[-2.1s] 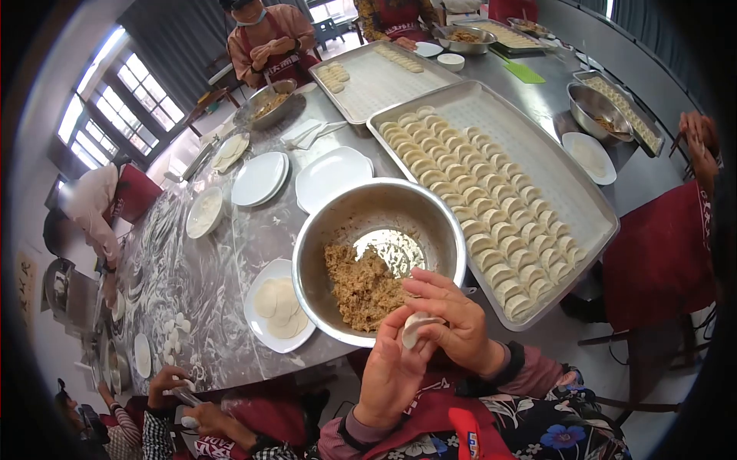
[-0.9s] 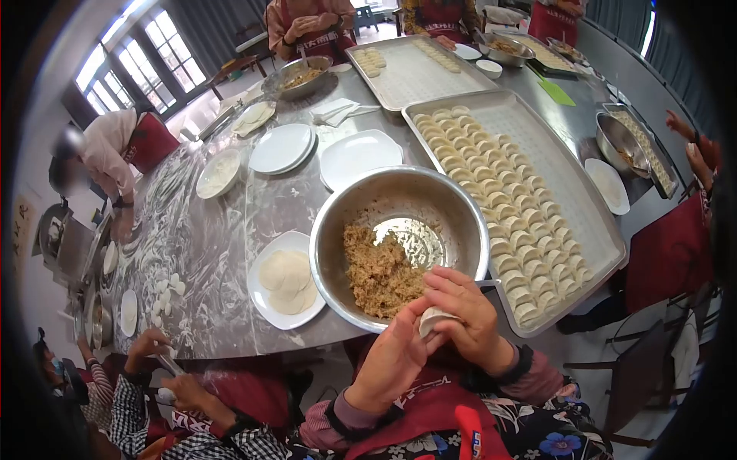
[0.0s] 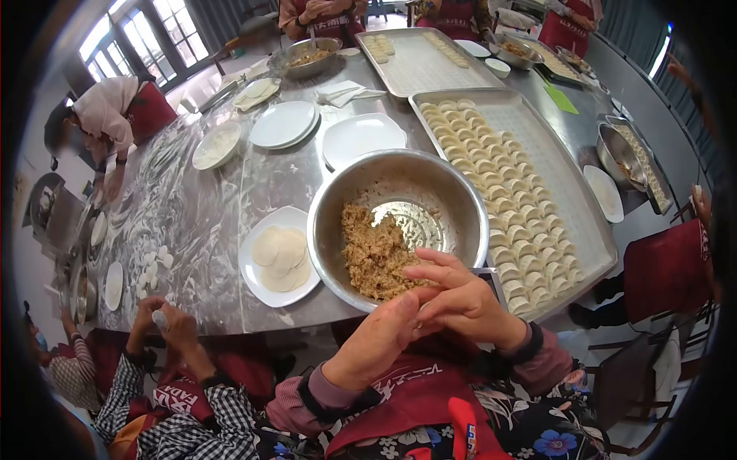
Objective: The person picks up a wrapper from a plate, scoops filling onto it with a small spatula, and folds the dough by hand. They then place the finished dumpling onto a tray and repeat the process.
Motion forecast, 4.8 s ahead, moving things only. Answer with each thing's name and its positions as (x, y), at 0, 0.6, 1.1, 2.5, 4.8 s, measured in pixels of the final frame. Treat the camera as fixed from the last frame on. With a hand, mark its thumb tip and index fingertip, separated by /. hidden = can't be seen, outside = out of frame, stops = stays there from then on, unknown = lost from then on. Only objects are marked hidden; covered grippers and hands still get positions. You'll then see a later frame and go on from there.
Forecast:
folded crescent dumpling: (419, 321) hidden hidden (504, 302) hidden
left hand: (404, 292)/(444, 291) (421, 296)/(451, 287) (422, 303)/(462, 291) (435, 320)/(470, 291) unknown
right hand: (428, 322)/(425, 319) (432, 337)/(425, 319) (450, 321)/(434, 308) (517, 303)/(515, 280) unknown

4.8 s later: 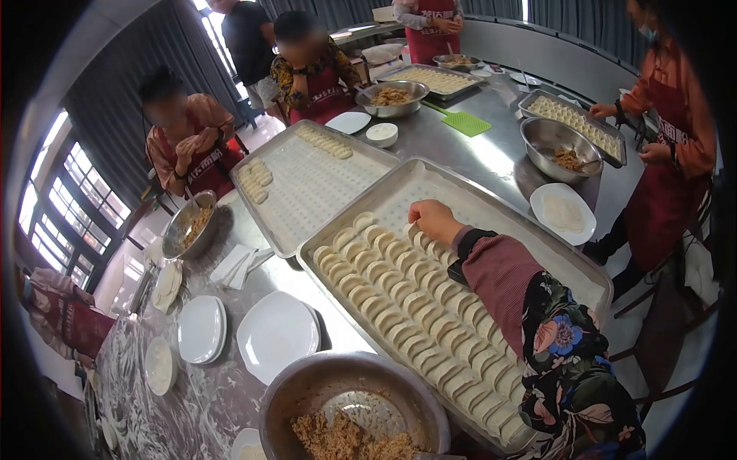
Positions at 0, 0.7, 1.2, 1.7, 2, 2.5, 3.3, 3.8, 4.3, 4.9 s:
round dumpling wrapper: (251, 454) (251, 454) (251, 454) (251, 454) (251, 454) (251, 454) outside outside outside outside
small metal spatula: (438, 457) (438, 457) (438, 457) (438, 457) outside outside outside (359, 442) (369, 440) (377, 447)

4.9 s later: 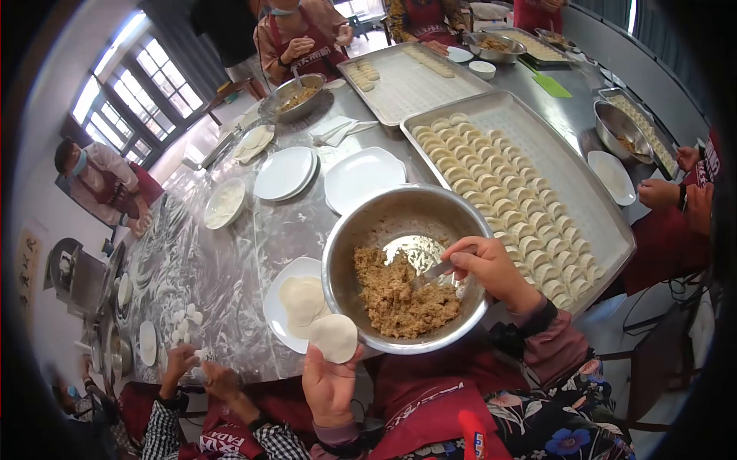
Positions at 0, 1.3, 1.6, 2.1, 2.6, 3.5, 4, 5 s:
round dumpling wrapper: (333, 337) (337, 352) (334, 348) (362, 328) (345, 329) (310, 334) (320, 340) (369, 339)
small metal spatula: (438, 270) (410, 263) (408, 258) (399, 336) (396, 344) (426, 283) (437, 305) (404, 348)
left hand: (308, 347)/(319, 324) (311, 360)/(326, 337) (307, 355)/(325, 329) (319, 339)/(356, 307) (306, 338)/(341, 307) (272, 352)/(298, 325) (285, 356)/(304, 328) (321, 350)/(358, 318)
right hand: (452, 257)/(444, 256) (410, 245)/(407, 249) (428, 242)/(419, 244) (435, 373)/(419, 370) (436, 377)/(419, 375) (455, 291)/(448, 283) (445, 312)/(438, 305) (441, 384)/(422, 382)

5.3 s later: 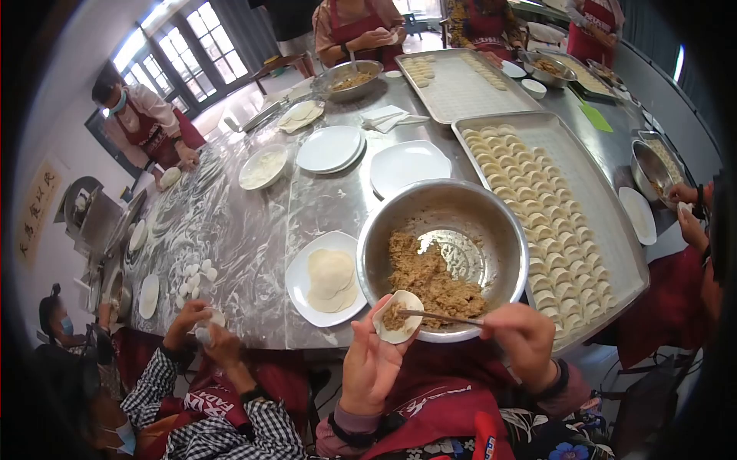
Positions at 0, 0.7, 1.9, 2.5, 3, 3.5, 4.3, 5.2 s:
round dumpling wrapper: (399, 318) (393, 320) hidden (378, 322) (368, 322) (400, 317) (398, 313) (450, 335)
small metal spatula: (443, 317) (492, 305) (483, 300) (468, 308) (458, 297) (430, 340) (449, 310) (506, 304)
right hand: (495, 329)/(488, 322) (528, 306)/(522, 301) (519, 301)/(511, 296) (500, 309)/(493, 302) (504, 284)/(491, 282) (463, 378)/(451, 369) (509, 308)/(496, 302) (488, 352)/(491, 338)

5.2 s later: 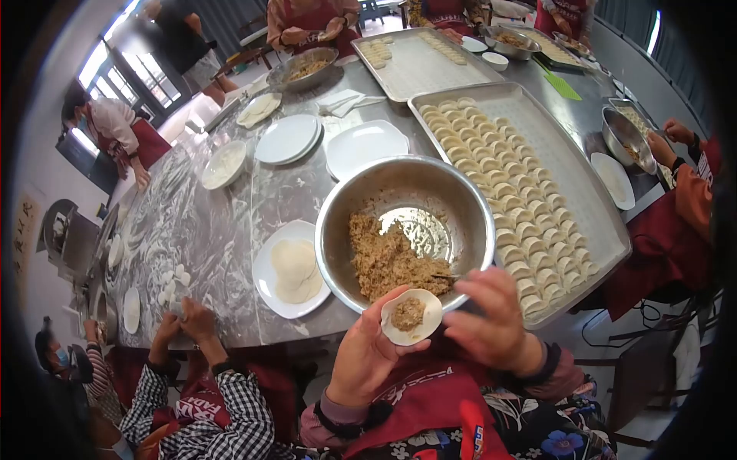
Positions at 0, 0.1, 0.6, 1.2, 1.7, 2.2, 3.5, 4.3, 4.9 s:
round dumpling wrapper: (411, 316) (412, 322) (407, 334) (407, 317) (407, 313) (411, 316) (414, 323) (413, 328) (411, 312)
left hand: (368, 307)/(405, 290) (371, 313)/(409, 296) (417, 343)/(416, 309) (411, 337)/(401, 289) (405, 328)/(397, 293) (408, 330)/(402, 297) (412, 332)/(409, 306) (420, 340)/(414, 305) (414, 329)/(396, 289)
right hand: (455, 331)/(455, 317) (438, 344)/(437, 337) (416, 334)/(415, 323) (432, 313)/(422, 303) (430, 316)/(430, 298) (428, 318)/(433, 306) (431, 327)/(435, 317) (426, 331)/(431, 323) (430, 317)/(437, 309)

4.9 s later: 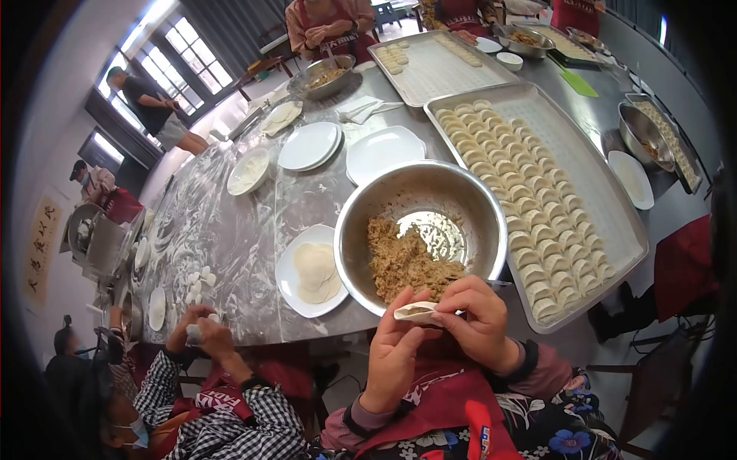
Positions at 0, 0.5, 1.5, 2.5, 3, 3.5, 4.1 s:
round dumpling wrapper: (418, 312) (417, 322) (422, 320) (423, 327) (419, 322) (415, 326) (426, 327)
left hand: (421, 328)/(406, 290) (427, 329)/(416, 298) (417, 326)/(411, 294) (418, 330)/(419, 304) (422, 335)/(407, 295) (415, 337)/(404, 298) (424, 338)/(409, 293)
right hand: (436, 317)/(442, 309) (436, 318)/(437, 307) (432, 321)/(436, 313) (424, 325)/(427, 316) (417, 322)/(418, 314) (411, 323)/(410, 305) (417, 335)/(407, 320)

